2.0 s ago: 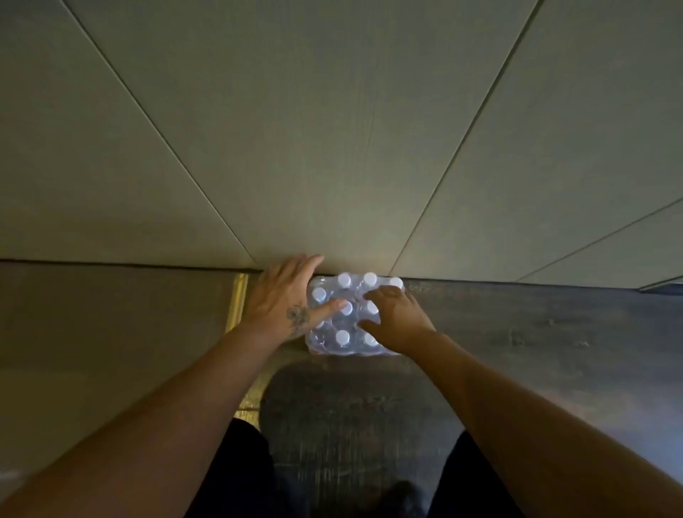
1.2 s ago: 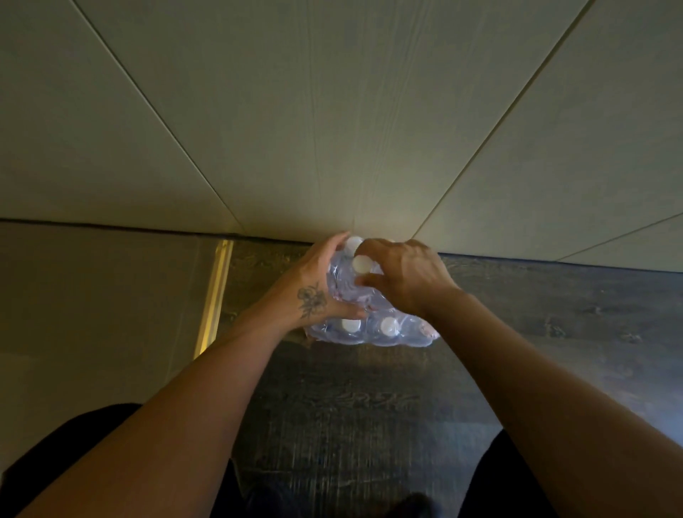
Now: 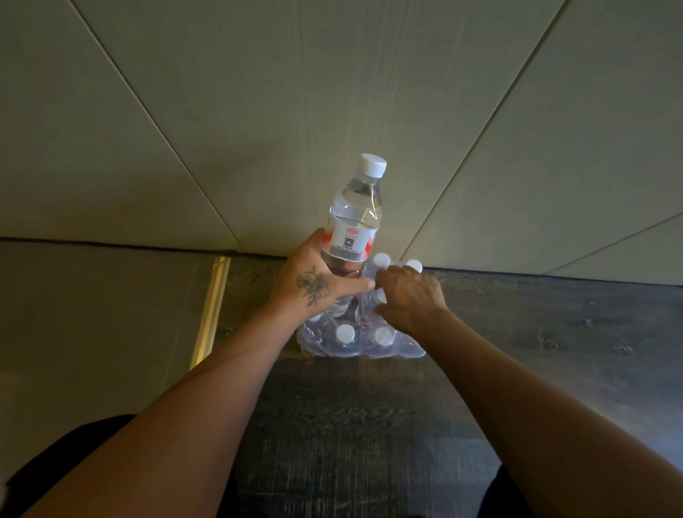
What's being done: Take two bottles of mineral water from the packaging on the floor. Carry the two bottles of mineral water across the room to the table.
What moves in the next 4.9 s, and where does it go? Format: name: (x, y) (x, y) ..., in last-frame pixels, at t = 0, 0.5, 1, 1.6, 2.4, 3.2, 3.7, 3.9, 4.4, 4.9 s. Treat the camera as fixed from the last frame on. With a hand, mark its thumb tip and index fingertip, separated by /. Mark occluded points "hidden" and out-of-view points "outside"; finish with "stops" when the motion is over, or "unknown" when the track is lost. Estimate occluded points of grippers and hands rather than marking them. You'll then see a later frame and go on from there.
clear water bottle with white cap and red-white label: (350, 237) (343, 224) (346, 226) (340, 214) (393, 130) hidden hidden hidden hidden hidden
clear water bottle with white cap and red-white label: (376, 300) (388, 255) (387, 235) (386, 237) (587, 143) hidden hidden hidden hidden hidden
left hand: (376, 282)/(349, 242) (373, 273)/(354, 233) (373, 273)/(358, 229) (379, 258)/(355, 217) (489, 233)/(398, 146) unknown
right hand: (373, 304)/(379, 282) (389, 216)/(401, 205) (388, 190)/(400, 179) (372, 272)/(378, 224) (512, 218)/(511, 177) unknown

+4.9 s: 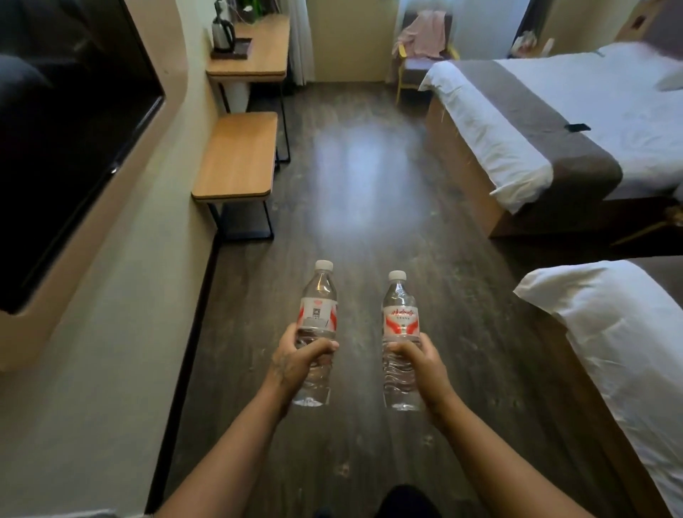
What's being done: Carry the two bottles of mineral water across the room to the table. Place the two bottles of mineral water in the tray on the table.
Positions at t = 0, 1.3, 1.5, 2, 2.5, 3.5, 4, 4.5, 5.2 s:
clear water bottle with white cap and red-white label: (317, 332) (334, 56) (336, 46) (336, 18) (327, 1) outside outside outside outside
clear water bottle with white cap and red-white label: (400, 340) (364, 70) (363, 56) (360, 26) (351, 10) outside outside outside outside
left hand: (337, 344)/(321, 325) (341, 52)/(335, 62) (344, 44)/(338, 50) (342, 12)/(335, 24) outside/(328, 5) outside outside outside outside
right hand: (390, 346)/(394, 334) (360, 67)/(363, 78) (359, 52)/(361, 63) (358, 24)/(359, 32) (347, 8)/(349, 15) outside outside outside outside/(282, 1)

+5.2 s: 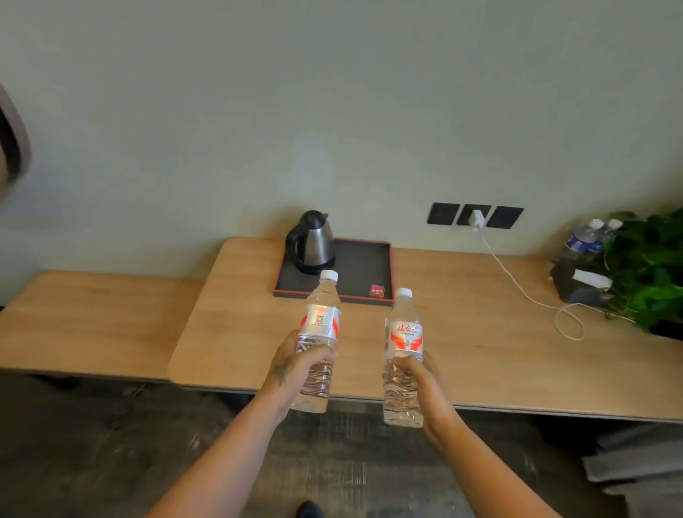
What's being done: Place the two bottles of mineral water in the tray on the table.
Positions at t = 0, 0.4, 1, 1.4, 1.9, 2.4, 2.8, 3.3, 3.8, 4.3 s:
clear water bottle with white cap and red-white label: (318, 340) (325, 303) (359, 236) (366, 230) (366, 238) (367, 239) (367, 227) stops
clear water bottle with white cap and red-white label: (403, 356) (391, 318) (400, 243) (389, 232) (387, 238) (387, 238) (384, 228) stops
left hand: (337, 355)/(322, 337) (339, 312)/(329, 302) (375, 241)/(361, 235) (376, 241)/(367, 225) (376, 247)/(365, 233) (373, 251)/(366, 233) (367, 213)/(379, 211) (374, 212)/(374, 206) stops
right hand: (398, 362)/(399, 353) (383, 323)/(386, 314) (395, 249)/(396, 242) (382, 243)/(389, 227) (382, 250)/(387, 232) (381, 251)/(388, 228) (388, 218)/(387, 210) (397, 218)/(391, 212) (393, 214)/(391, 209) (393, 214)/(389, 209)

